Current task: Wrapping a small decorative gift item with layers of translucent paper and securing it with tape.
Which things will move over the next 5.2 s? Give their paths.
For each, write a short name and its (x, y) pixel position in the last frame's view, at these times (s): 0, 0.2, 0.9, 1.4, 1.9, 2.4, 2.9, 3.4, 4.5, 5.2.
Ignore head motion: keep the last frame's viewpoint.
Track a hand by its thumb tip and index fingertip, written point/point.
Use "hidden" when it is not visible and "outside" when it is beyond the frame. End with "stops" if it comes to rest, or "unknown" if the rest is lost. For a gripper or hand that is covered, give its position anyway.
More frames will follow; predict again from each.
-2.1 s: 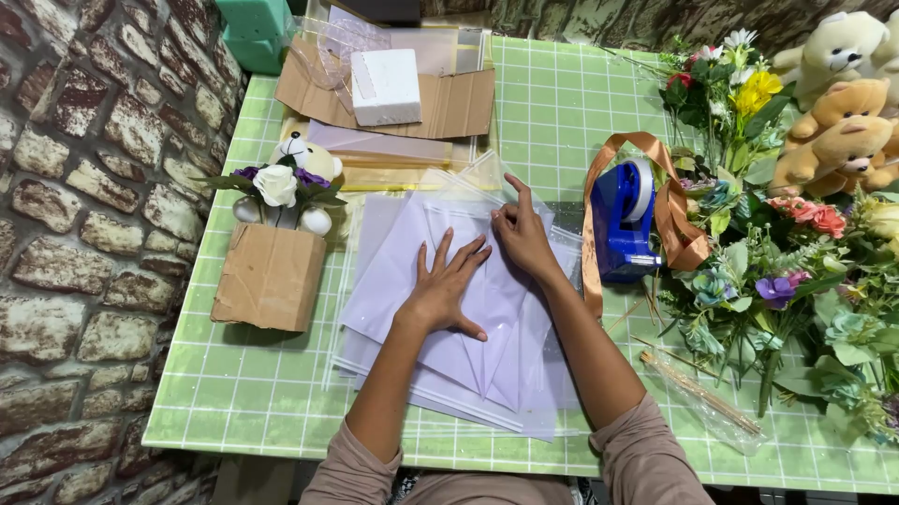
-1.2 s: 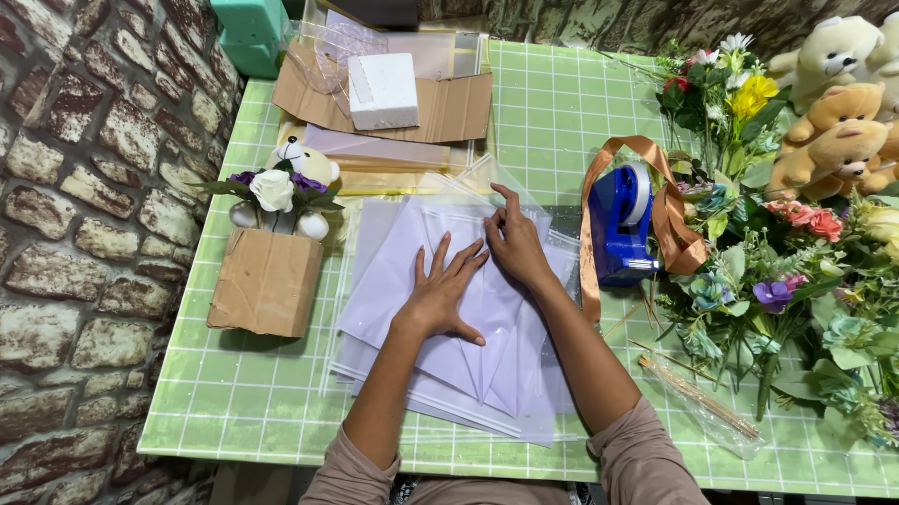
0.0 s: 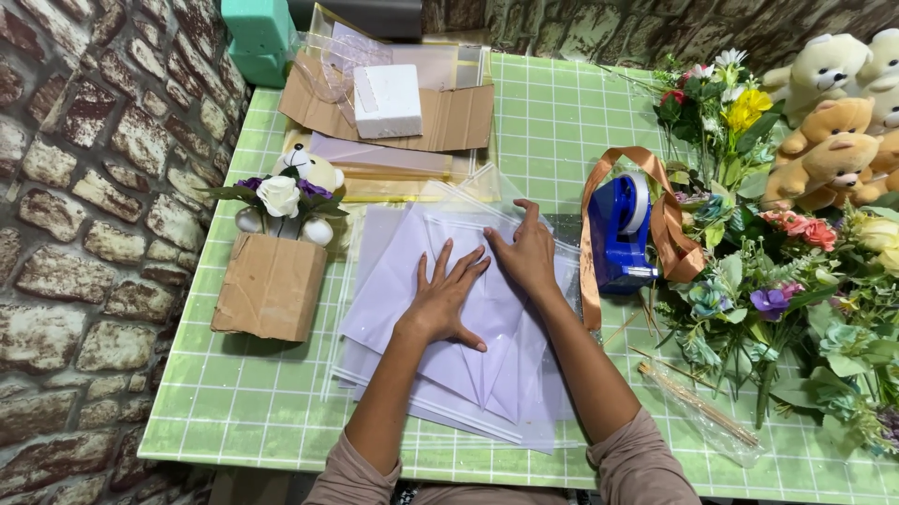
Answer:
folded translucent lilac paper cone: (494, 279) (494, 279) (494, 279) (494, 279) (491, 272) (509, 260) (502, 246) (510, 236) (543, 226) (504, 200)
left hand: (488, 358)/(488, 260) (488, 358)/(487, 260) (488, 359)/(487, 260) (488, 357)/(487, 259) (496, 281)/(478, 255) (478, 262)/(436, 221) (462, 240)/(459, 242) (497, 272)/(484, 256) (494, 259)/(466, 221) (477, 244)/(478, 232)
right hand: (489, 234)/(515, 205) (498, 237)/(515, 205) (488, 240)/(510, 205) (485, 306)/(495, 243) (500, 289)/(514, 251) (515, 263)/(538, 254) (531, 264)/(534, 262) (508, 267)/(520, 273) (525, 264)/(539, 255) (513, 270)/(529, 243)

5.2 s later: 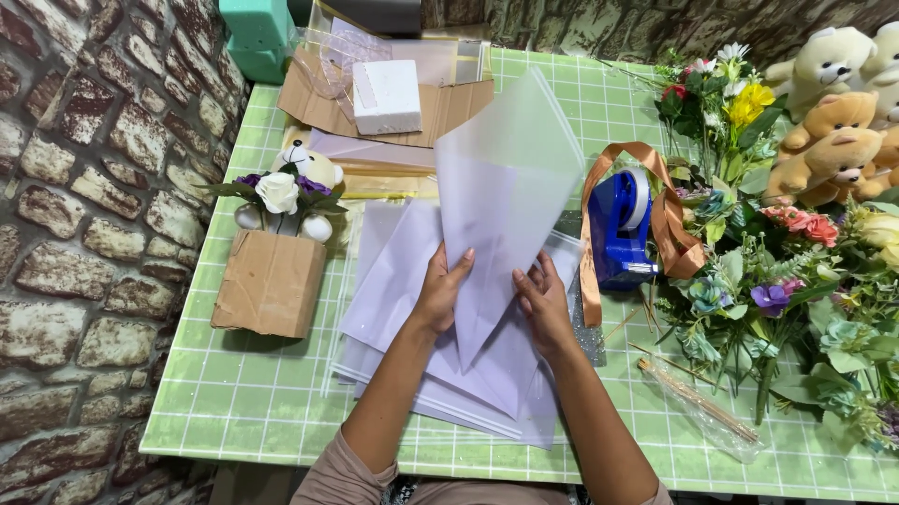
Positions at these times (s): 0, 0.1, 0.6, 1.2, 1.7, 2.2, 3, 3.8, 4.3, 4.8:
folded translucent lilac paper cone: (503, 201) (506, 203) (501, 213) (500, 238) (475, 268) (487, 246) (476, 195) (478, 234) (493, 230) (494, 222)
left hand: (476, 245)/(477, 232) (488, 256)/(480, 238) (446, 240)/(444, 223) (500, 262)/(485, 264) (415, 224)/(409, 221) (473, 252)/(464, 250) (485, 273)/(474, 259) (467, 256)/(459, 253) (475, 265)/(431, 224) (478, 253)/(479, 233)
right hand: (512, 271)/(529, 244) (516, 268)/(518, 253) (522, 269)/(523, 265) (501, 274)/(508, 277) (495, 310)/(504, 304) (496, 291)/(504, 284) (514, 274)/(511, 271) (574, 252)/(562, 256) (515, 275)/(525, 247) (499, 281)/(488, 272)

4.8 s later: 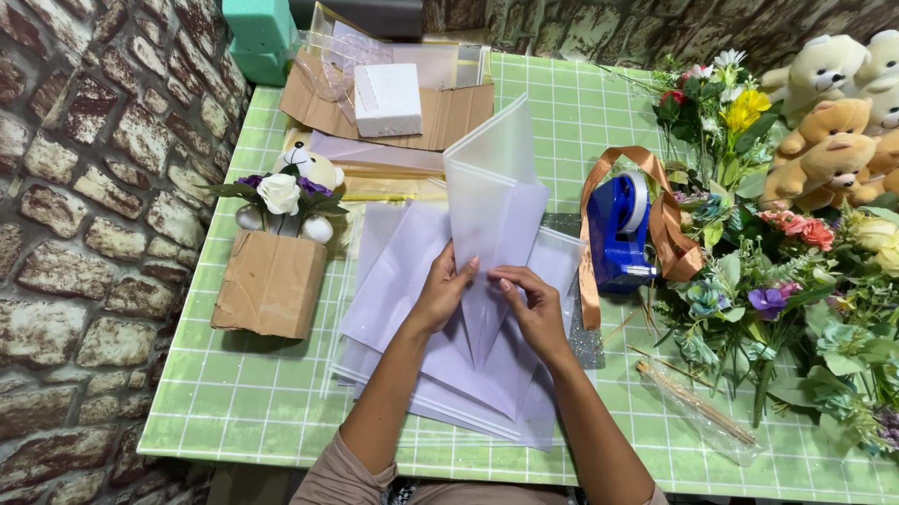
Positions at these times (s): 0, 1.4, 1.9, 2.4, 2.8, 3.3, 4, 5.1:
folded translucent lilac paper cone: (494, 224) (503, 249) (580, 250) (501, 236) (490, 244) (479, 228) (478, 209) (476, 210)
teddy and flower arrangement in cardboard base: (277, 250) (293, 206) (513, 257) (476, 286) (468, 291) (471, 281) (476, 279) (474, 274)
left hand: (478, 255)/(480, 235) (327, 247)/(245, 213) (486, 286)/(504, 283) (477, 282)/(461, 260) (463, 291)/(455, 267) (453, 287)/(428, 263) (460, 257)/(432, 206) (476, 304)/(467, 234)
right hand: (499, 282)/(489, 273) (515, 273)/(542, 249) (573, 274)/(580, 238) (458, 334)/(454, 297) (493, 310)/(474, 289) (498, 291)/(523, 250) (491, 293)/(519, 238) (483, 300)/(512, 241)

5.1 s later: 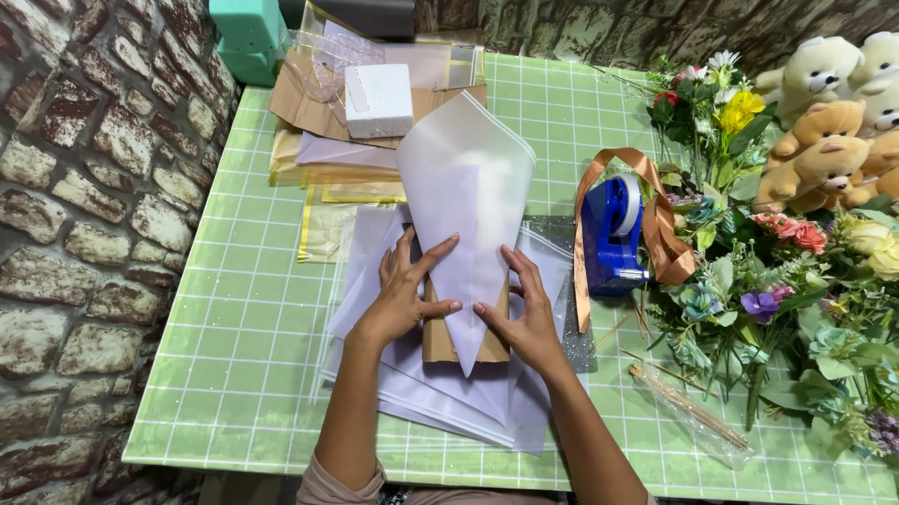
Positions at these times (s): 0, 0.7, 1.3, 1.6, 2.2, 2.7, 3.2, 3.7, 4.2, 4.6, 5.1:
left hand: (466, 310)/(457, 239) (474, 320)/(494, 272) (487, 338)/(487, 276) stops
right hand: (474, 307)/(503, 247) (475, 307)/(507, 248) (564, 266)/(572, 241) (631, 259)/(639, 247) (641, 260)/(626, 264) (647, 270)/(631, 274) (633, 293)/(621, 297) (639, 293)/(626, 297) (523, 296)/(513, 295) (525, 274)/(545, 226) (511, 274)/(534, 223)

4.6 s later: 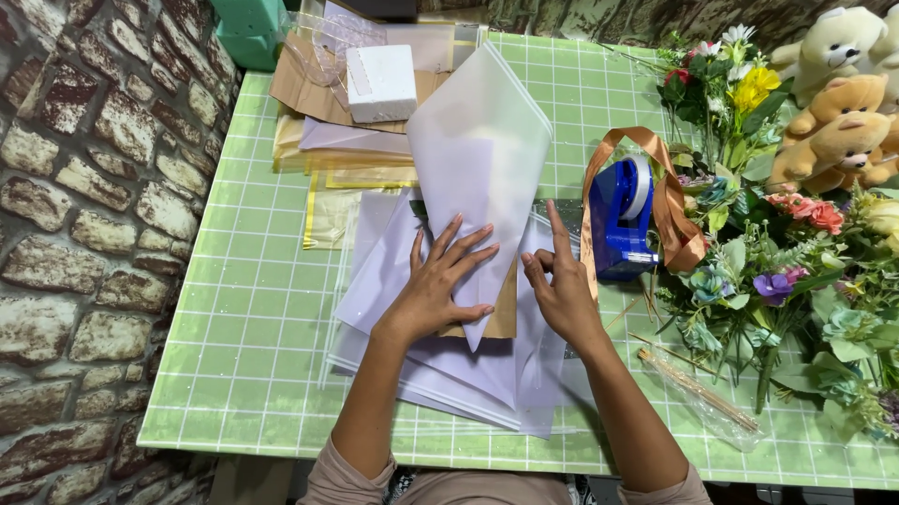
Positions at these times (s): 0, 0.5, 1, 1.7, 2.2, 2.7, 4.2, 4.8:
left hand: (493, 313)/(498, 251) (493, 314)/(496, 250) (494, 314)/(503, 262) (494, 313)/(503, 261) (494, 313)/(504, 262) (499, 310)/(495, 243) (458, 260)/(433, 245) (459, 262)/(434, 246)
right hand: (533, 255)/(553, 205) (518, 255)/(542, 203) (520, 258)/(528, 210) (524, 263)/(527, 222) (521, 257)/(532, 215) (524, 261)/(538, 225) (649, 247)/(648, 249) (645, 246)/(647, 253)

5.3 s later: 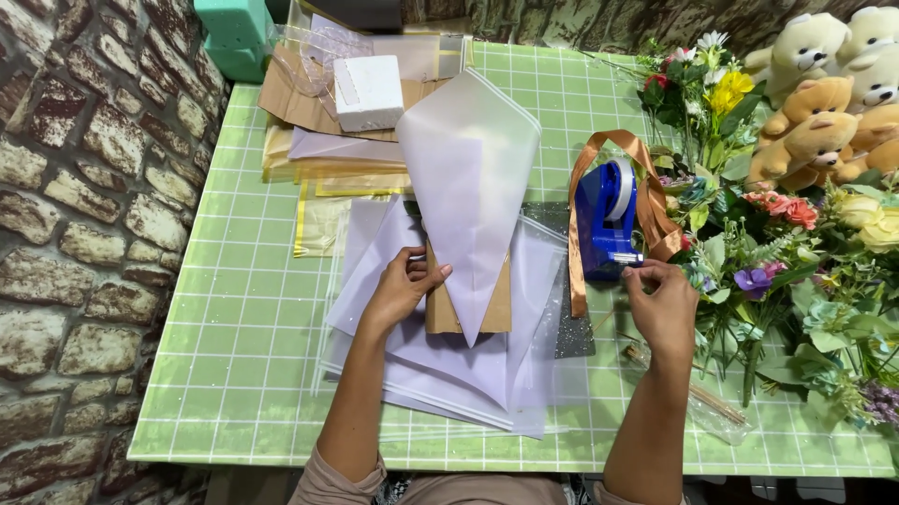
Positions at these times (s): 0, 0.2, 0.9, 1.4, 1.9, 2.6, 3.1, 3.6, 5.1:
folded translucent lilac paper cone: (468, 191) (469, 191) (471, 194) (474, 192) (474, 193) (473, 189) (473, 186) (475, 191) (481, 168)
teddy and flower arrangement in cardboard base: (468, 258) (469, 258) (467, 256) (467, 256) (468, 258) (466, 256) (466, 255) (467, 256) (476, 237)
left hand: (450, 269)/(426, 253) (451, 269)/(426, 252) (447, 263)/(427, 250) (447, 261)/(427, 250) (451, 266)/(429, 252) (451, 268)/(431, 252) (450, 267)/(432, 251) (452, 262)/(430, 250) (450, 249)/(416, 225)
right hand: (628, 270)/(631, 276) (631, 272)/(631, 277) (536, 259)/(535, 263) (485, 257)/(485, 257) (442, 248)/(440, 248) (437, 250)/(434, 249) (433, 249)/(424, 233) (477, 224)/(457, 220) (509, 265)/(545, 224)

